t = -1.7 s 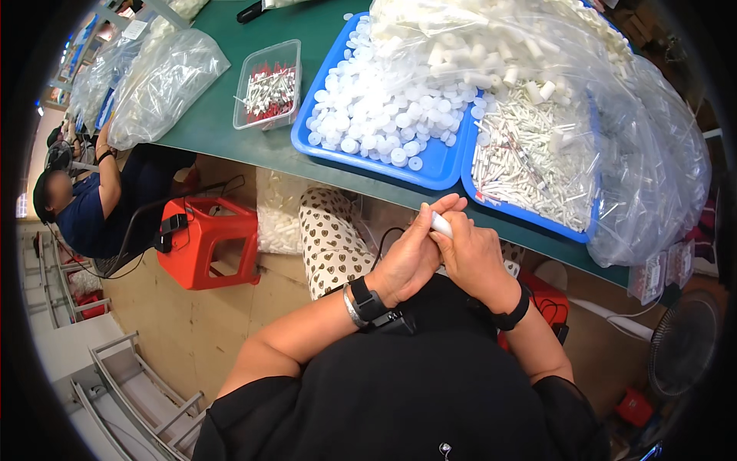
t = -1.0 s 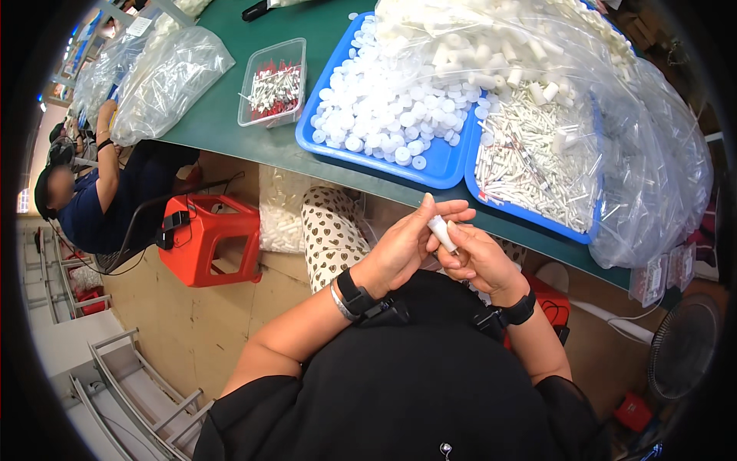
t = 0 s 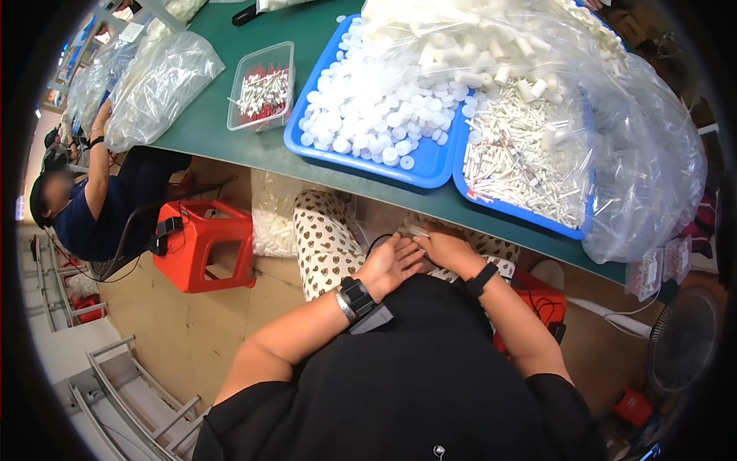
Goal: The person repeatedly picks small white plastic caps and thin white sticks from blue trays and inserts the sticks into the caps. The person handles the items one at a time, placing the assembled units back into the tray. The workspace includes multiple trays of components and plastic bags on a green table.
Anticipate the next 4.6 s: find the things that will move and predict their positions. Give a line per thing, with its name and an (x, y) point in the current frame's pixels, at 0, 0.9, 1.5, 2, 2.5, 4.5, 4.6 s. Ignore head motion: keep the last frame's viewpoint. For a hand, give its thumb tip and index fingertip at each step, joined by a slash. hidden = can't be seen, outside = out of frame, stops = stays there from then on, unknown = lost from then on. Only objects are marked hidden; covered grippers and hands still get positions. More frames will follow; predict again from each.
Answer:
thin white stick with red wire: hidden hidden (498, 176) (466, 203) (462, 210) (451, 197) (450, 194)
left hand: (396, 233)/(413, 241) (400, 161)/(409, 147) (411, 141)/(410, 134) (425, 168)/(443, 174) (424, 178)/(441, 184) (423, 183)/(433, 180) (422, 181)/(431, 178)
right hand: (418, 239)/(423, 228) (496, 169)/(486, 156) (502, 183)/(508, 181) (477, 216)/(482, 215) (473, 220)/(481, 223) (478, 196)/(481, 191) (477, 201)/(480, 195)

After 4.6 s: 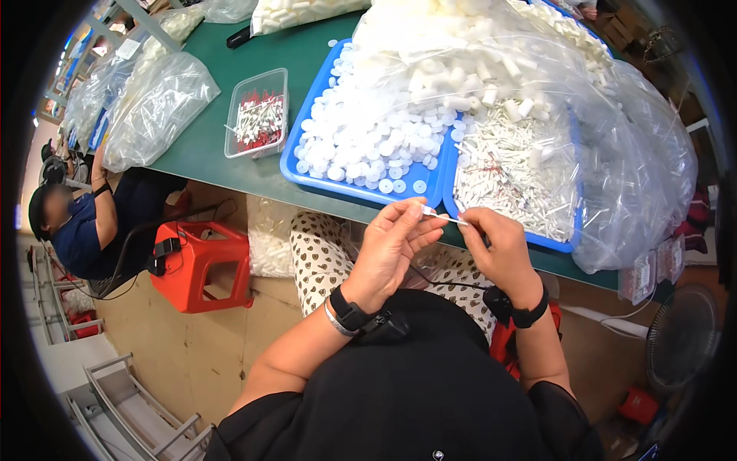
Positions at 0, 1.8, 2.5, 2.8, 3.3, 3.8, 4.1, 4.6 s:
translucent round plastic cap: (424, 210) (428, 203) hidden hidden hidden (427, 237) (419, 228) (406, 219)
thin white stick with red wire: (442, 217) (446, 224) (448, 264) (452, 266) (464, 280) (461, 264) (458, 243) (447, 227)
white cylindrical plastic housing: hidden (549, 143) (458, 245) (460, 252) (452, 259) (446, 252) (441, 237) (430, 223)
left hand: (414, 206)/(424, 202) (421, 198)/(441, 193) (449, 236)/(455, 236) (447, 234)/(454, 235) (442, 243)/(452, 238) (443, 230)/(443, 236) (440, 224)/(448, 231) (422, 208)/(433, 213)
right hand: (468, 223)/(471, 217) (539, 150)/(539, 131) (460, 244)/(453, 233) (462, 251)/(454, 241) (459, 256)/(461, 249) (546, 189)/(544, 171) (556, 170)/(555, 156) (458, 242)/(453, 213)

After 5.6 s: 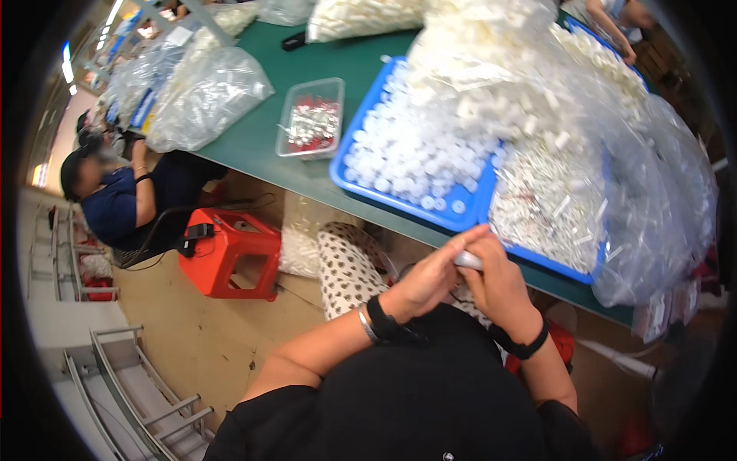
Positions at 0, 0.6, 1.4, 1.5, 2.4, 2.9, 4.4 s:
translucent round plastic cap: (458, 259) (456, 264) (446, 249) (446, 248) (458, 246) (453, 246) (451, 256)
white cylindrical plastic housing: (470, 260) (461, 267) (458, 254) (459, 253) (463, 252) (463, 256) (455, 261)
left hand: (460, 238)/(486, 227) (458, 247)/(476, 236) (447, 232)/(472, 220) (449, 232)/(474, 222) (449, 237)/(479, 234) (446, 233)/(472, 230) (442, 240)/(475, 248)
right hand: (465, 268)/(470, 247) (459, 271)/(462, 259) (453, 264)/(460, 244) (456, 264)/(461, 245) (460, 258)/(465, 248) (458, 261)/(461, 252) (453, 264)/(450, 264)

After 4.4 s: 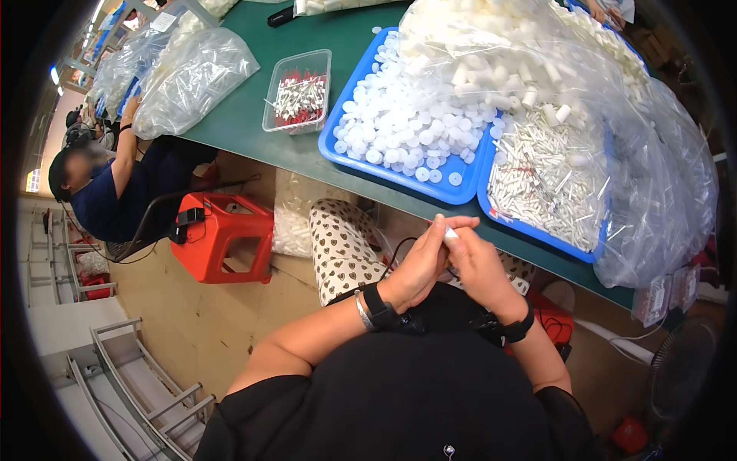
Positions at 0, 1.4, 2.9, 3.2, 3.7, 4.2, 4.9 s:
translucent round plastic cap: hidden hidden (471, 211) (475, 216) (466, 211) (466, 208) (454, 191)
thin white stick with red wire: hidden hidden (485, 220) (480, 221) (479, 232) (481, 222) (472, 199)
left hand: (438, 215)/(472, 223) (457, 183)/(458, 173) (464, 205)/(477, 206) (467, 212)/(483, 218) (456, 200)/(470, 209) (456, 197)/(470, 198) (446, 187)/(458, 184)
right hand: (449, 240)/(446, 240) (540, 168)/(541, 159) (495, 227)/(500, 224) (484, 226)/(488, 227) (521, 190)/(516, 182) (517, 192)/(515, 187) (498, 221)/(501, 212)

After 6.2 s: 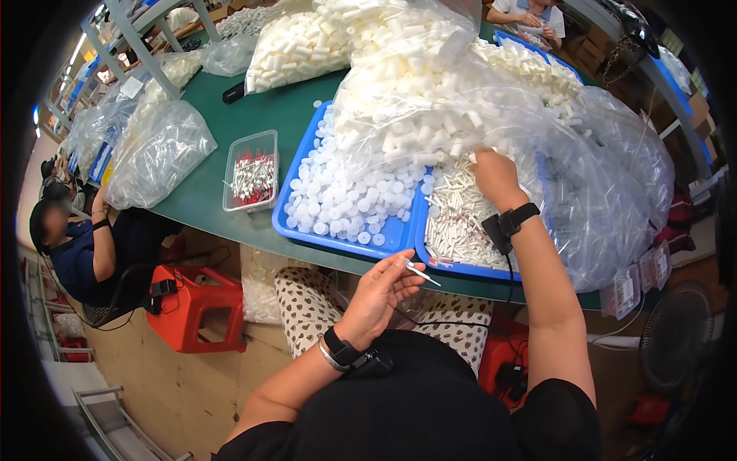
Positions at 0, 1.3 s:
translucent round plastic cap: (408, 264) (417, 279)
thin white stick with red wire: (423, 274) (442, 302)
white cylindrical plastic housing: (473, 157) (426, 289)
left hand: (397, 258)/(412, 253) (413, 275)/(424, 272)
right hand: (475, 163)/(477, 158) (435, 284)/(435, 280)

